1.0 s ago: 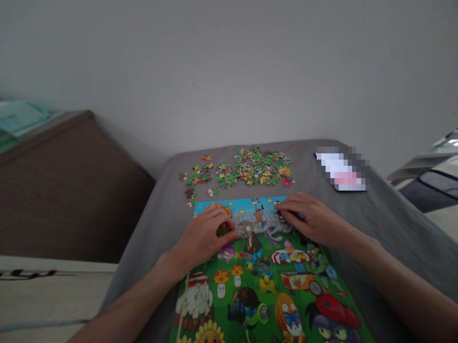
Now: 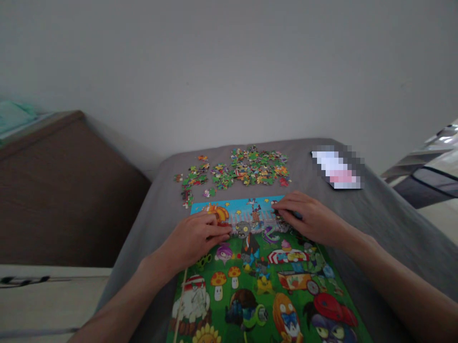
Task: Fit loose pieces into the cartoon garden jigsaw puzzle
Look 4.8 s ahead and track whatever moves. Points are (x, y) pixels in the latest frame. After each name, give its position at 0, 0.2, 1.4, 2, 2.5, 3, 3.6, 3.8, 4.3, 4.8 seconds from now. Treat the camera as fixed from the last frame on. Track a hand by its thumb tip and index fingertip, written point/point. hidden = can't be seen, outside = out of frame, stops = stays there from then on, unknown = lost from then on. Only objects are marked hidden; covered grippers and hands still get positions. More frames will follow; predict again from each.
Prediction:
left hand: (227, 236)/(231, 232) (227, 236)/(231, 233) (206, 224)/(207, 197) (200, 222)/(200, 197) (203, 211)/(208, 195) (193, 199)/(193, 185) (189, 179)/(191, 174) (186, 168)/(188, 165) (185, 170)/(183, 165) (182, 183)/(186, 174)

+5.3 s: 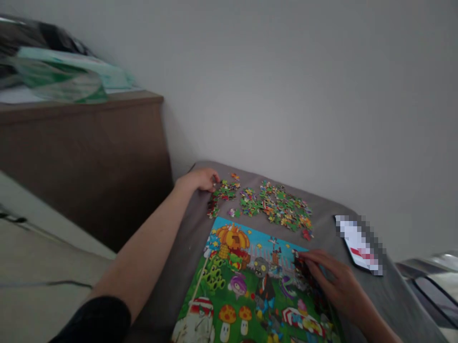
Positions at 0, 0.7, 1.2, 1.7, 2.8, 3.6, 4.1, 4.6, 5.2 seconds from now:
multicoloured jigsaw piece: (215, 184) (213, 182) (226, 183) (247, 200) (250, 252) (253, 255) (257, 257) hidden hidden
left hand: (212, 192)/(218, 183) (213, 190)/(218, 182) (225, 187)/(227, 186) (246, 212)/(245, 207) (246, 246)/(265, 202) (245, 245)/(264, 202) (270, 222)/(270, 196) (284, 246)/(279, 222) (261, 240)/(262, 220)
right hand: (306, 262)/(296, 258) (306, 258)/(295, 256) (310, 243)/(302, 234) (288, 208)/(286, 208) (249, 261)/(254, 261) (251, 260)/(261, 259) (256, 262)/(259, 264) (295, 234)/(294, 219) (306, 231)/(304, 218)

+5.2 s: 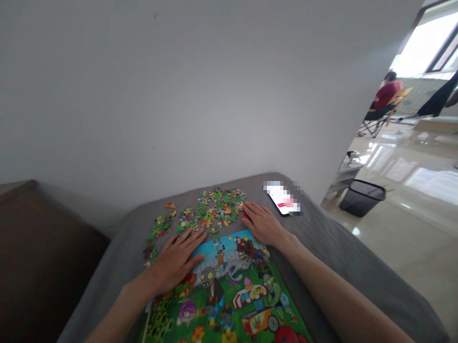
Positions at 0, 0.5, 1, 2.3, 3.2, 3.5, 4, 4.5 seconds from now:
left hand: (206, 256)/(208, 234) (185, 249)/(188, 232) (181, 253)/(184, 236) (184, 253)/(185, 231) (185, 235)/(189, 221) (177, 238)/(179, 224) (192, 248)/(197, 230) (194, 245)/(192, 227)
right hand: (244, 218)/(242, 207) (244, 218)/(239, 209) (243, 211)/(242, 206) (222, 268)/(221, 268) (218, 241)/(214, 229) (202, 233)/(204, 217) (211, 237)/(212, 215) (229, 233)/(230, 215)

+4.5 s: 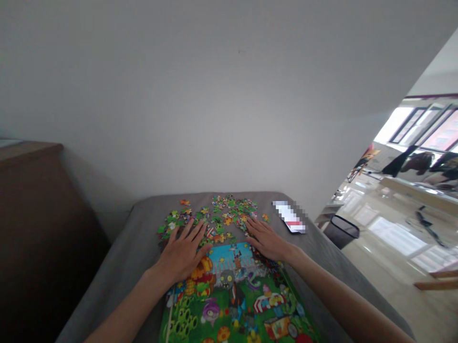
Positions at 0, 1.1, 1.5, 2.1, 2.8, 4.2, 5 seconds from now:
left hand: (211, 245)/(207, 226) (212, 241)/(207, 226) (213, 252)/(215, 235) (213, 252)/(212, 236) (209, 254)/(206, 231) stops
right hand: (246, 239)/(243, 222) (234, 247)/(229, 227) (219, 249)/(215, 236) (217, 239)/(217, 236) (250, 218)/(247, 213) (223, 238)/(220, 218) (195, 222)/(199, 208)

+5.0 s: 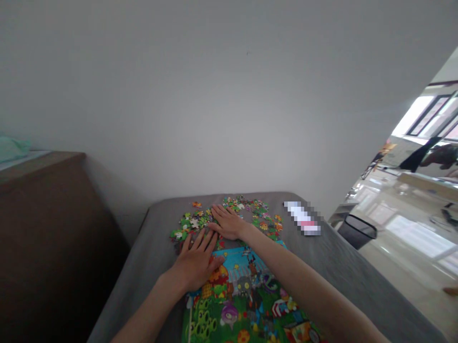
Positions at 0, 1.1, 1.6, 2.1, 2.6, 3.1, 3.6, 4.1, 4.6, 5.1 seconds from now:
left hand: (223, 257)/(218, 234) (197, 231)/(204, 224) (196, 223)/(201, 220) (202, 231)/(208, 232) (181, 218)/(188, 213) (168, 225)/(176, 221) (223, 251)/(224, 252) (233, 258)/(230, 251) (233, 268)/(230, 256) (240, 266)/(236, 255)
right hand: (208, 224)/(211, 210) (234, 229)/(231, 216) (232, 213)/(231, 204) (230, 210)/(230, 214) (207, 234)/(204, 227) (208, 232)/(204, 223) (263, 239)/(256, 227) (272, 246)/(265, 231) (268, 255)/(257, 240) (268, 249)/(262, 235)

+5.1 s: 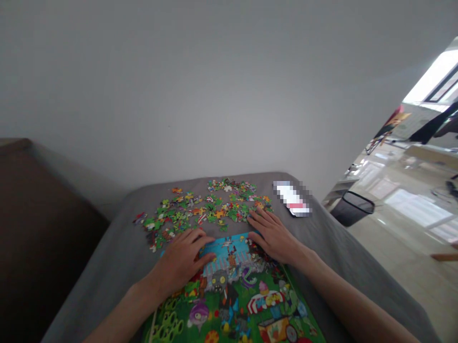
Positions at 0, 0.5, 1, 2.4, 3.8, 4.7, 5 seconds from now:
small patterned jigsaw piece: hidden hidden hidden (185, 328) (172, 296) (160, 306) (160, 306)
green jigsaw piece: hidden hidden hidden (242, 218) (224, 247) (224, 253) (211, 276)
left hand: (215, 254)/(215, 242) (211, 246)/(213, 240) (212, 218)/(213, 211) (179, 342)/(187, 335) (189, 312)/(174, 296) (165, 337)/(158, 303) (160, 336)/(157, 302)
right hand: (248, 234)/(244, 220) (246, 237)/(238, 230) (245, 233)/(240, 236) (246, 221)/(241, 213) (229, 245)/(217, 243) (225, 251)/(212, 248) (210, 272)/(206, 273)

